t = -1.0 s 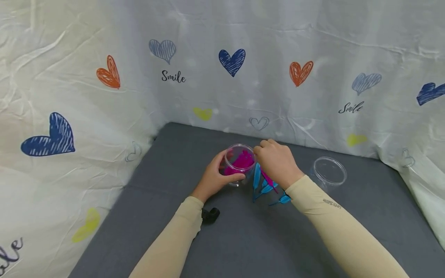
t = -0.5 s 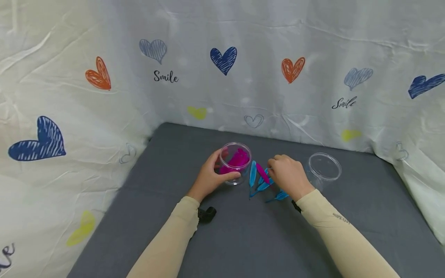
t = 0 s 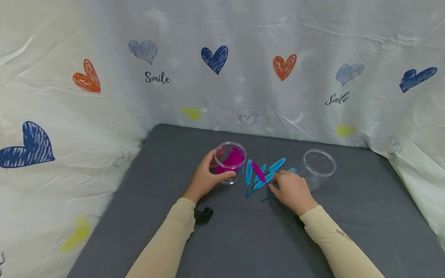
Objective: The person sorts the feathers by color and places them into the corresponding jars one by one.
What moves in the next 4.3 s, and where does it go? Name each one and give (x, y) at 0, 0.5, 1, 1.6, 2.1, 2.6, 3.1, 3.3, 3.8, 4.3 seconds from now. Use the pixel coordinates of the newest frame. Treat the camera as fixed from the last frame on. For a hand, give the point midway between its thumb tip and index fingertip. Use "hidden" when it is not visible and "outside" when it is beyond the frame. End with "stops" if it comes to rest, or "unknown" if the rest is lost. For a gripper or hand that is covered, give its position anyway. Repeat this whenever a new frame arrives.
magenta feather: (259, 172) (259, 172) (256, 174) (260, 165) (265, 150) (244, 152) (229, 153) (227, 155) (222, 159) hidden
right hand: (257, 185) (257, 189) (258, 188) (265, 174) (267, 156) (249, 154) (234, 152) (230, 151) (224, 153) (258, 159)

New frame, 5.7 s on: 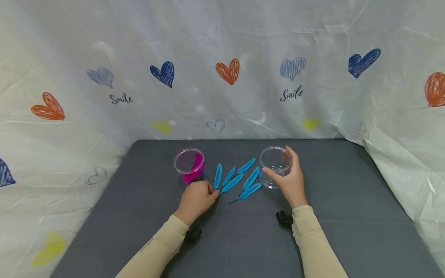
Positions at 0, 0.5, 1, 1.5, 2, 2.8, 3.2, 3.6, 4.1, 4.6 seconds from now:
blue feather: (232, 183) (232, 183) (231, 183) (230, 176) (240, 157) (272, 160) (274, 164) (272, 169) stops
blue feather: (218, 177) (218, 177) (218, 176) (225, 174) stops
left hand: (202, 194) (202, 199) (202, 197) (203, 191) (205, 164) (238, 156) (247, 158) (248, 158) (236, 159) (209, 187)

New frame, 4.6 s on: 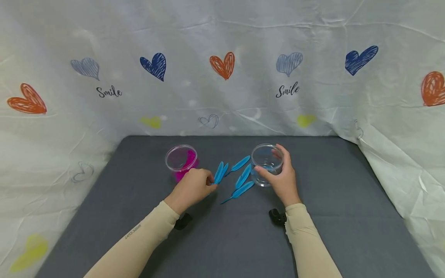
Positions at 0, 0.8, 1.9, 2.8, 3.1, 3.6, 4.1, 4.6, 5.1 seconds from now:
blue feather: (218, 172) (217, 173) (220, 172) (243, 149) (258, 152) (262, 155) (267, 161) (267, 163) (267, 168)
left hand: (202, 185) (195, 195) (193, 195) (209, 159) (221, 157) (233, 155) (241, 159) (243, 159) (239, 154)

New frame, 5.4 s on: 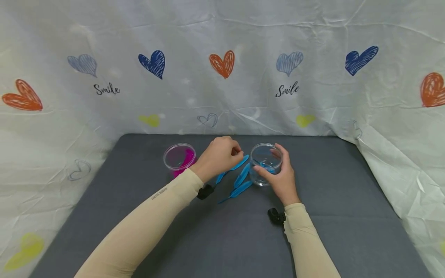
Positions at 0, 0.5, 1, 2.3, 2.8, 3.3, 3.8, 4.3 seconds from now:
blue feather: (241, 162) (241, 162) (239, 162) (240, 153) (250, 145) (260, 149) (264, 154) (267, 161)
left hand: (228, 155) (217, 163) (211, 173) (208, 165) (213, 150) (222, 151) (230, 150) (238, 153)

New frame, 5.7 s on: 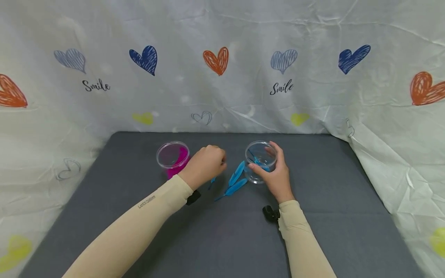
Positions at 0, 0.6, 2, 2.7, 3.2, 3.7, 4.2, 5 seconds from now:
blue feather: (237, 173) (237, 173) (235, 172) (234, 173) (233, 164) (234, 146) (246, 149) (261, 160)
left hand: (210, 165) (210, 182) (206, 187) (204, 188) (200, 177) (200, 153) (213, 150) (233, 156)

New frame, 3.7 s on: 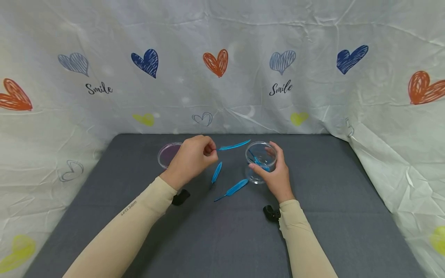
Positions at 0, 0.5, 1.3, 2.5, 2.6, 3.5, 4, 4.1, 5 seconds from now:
blue feather: (234, 146) (246, 150) (261, 160) (259, 162) (259, 162) hidden hidden hidden hidden
blue feather: (217, 172) (217, 172) (217, 172) (217, 172) (217, 172) (204, 174) (205, 173) (206, 173) (215, 163)
left hand: (200, 153) (213, 150) (233, 156) (216, 156) (212, 159) (193, 187) (190, 190) (190, 190) (191, 178)

